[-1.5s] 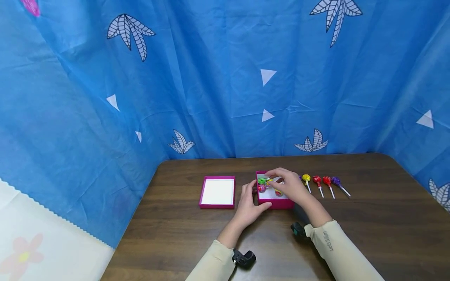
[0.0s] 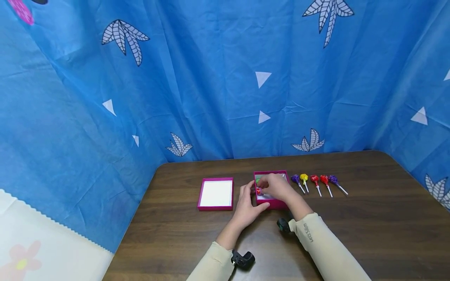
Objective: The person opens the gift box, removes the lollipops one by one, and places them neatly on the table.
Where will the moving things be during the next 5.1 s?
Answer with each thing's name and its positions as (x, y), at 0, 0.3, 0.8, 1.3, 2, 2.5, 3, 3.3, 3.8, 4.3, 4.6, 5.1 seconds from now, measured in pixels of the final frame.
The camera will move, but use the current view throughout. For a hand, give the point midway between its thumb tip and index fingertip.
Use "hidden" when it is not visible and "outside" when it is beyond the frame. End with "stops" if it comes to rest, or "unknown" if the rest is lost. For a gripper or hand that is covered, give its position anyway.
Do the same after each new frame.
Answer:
pink lollipop: (259, 190) (259, 191) (260, 191) (260, 190) (260, 184) (265, 173) (274, 173) (285, 180) (300, 187) (311, 194) (320, 197) (338, 198)
right hand: (259, 191) (259, 192) (259, 192) (258, 192) (259, 185) (263, 172) (272, 173) (284, 178) (297, 182) (308, 189) (317, 191) (336, 193)

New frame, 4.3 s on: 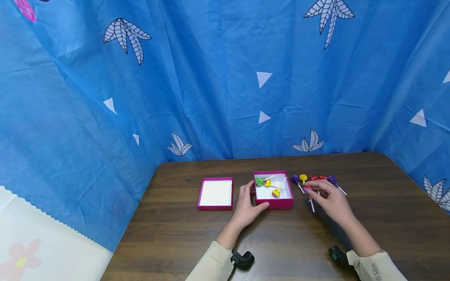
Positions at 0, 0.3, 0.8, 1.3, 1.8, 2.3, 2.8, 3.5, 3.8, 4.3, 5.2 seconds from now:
pink lollipop: (310, 194) (320, 197) (338, 199) (342, 205) (343, 207) (343, 208) (341, 205) stops
right hand: (307, 189) (316, 191) (335, 193) (341, 199) (341, 201) (340, 202) (341, 201) (342, 203) (343, 201) (346, 192) (327, 178)

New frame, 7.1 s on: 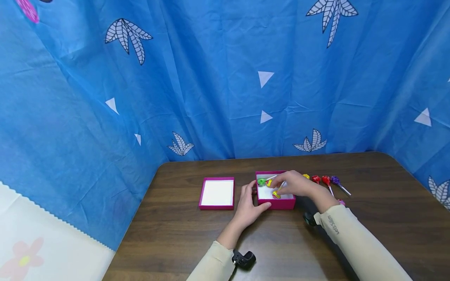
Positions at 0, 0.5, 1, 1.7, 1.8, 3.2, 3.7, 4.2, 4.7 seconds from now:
yellow lollipop: (276, 194) (276, 193) (275, 193) (275, 190) (275, 189) (289, 182) (301, 188) (314, 195) (328, 200)
right hand: (274, 193) (274, 197) (274, 197) (273, 194) (273, 193) (286, 184) (299, 190) (310, 192) (325, 193)

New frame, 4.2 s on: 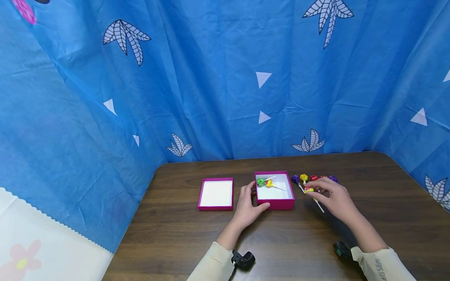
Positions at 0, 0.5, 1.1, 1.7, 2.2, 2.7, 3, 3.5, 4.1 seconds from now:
yellow lollipop: (312, 194) (326, 199) (327, 202) (328, 205) stops
right hand: (308, 192) (323, 193) (325, 196) (325, 199) (325, 200) (325, 200) (326, 200) (330, 195) (323, 187)

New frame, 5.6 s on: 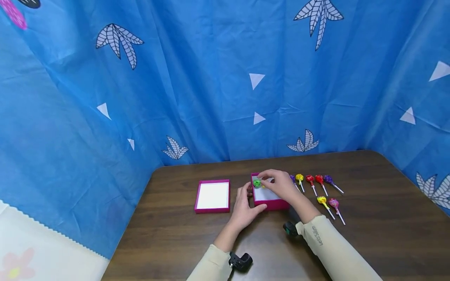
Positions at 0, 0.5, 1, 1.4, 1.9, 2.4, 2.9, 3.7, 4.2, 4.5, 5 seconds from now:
green lollipop: (258, 183) (258, 183) (257, 186) (257, 188) (257, 189) (257, 187) (261, 179) (279, 179) (298, 185) (308, 191) (327, 196)
right hand: (260, 181) (257, 182) (257, 184) (256, 189) (255, 190) (255, 189) (259, 180) (278, 181) (297, 188) (307, 193) (326, 196)

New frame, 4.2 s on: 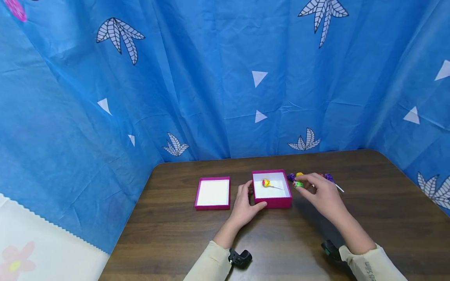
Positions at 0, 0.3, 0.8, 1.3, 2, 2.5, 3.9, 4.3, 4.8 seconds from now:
green lollipop: (299, 184) (309, 189) (328, 195) (343, 198) (347, 203) (347, 203) (343, 200) stops
right hand: (298, 187) (308, 191) (327, 195) (342, 196) (345, 199) (347, 199) (349, 198) (354, 194) (336, 183)

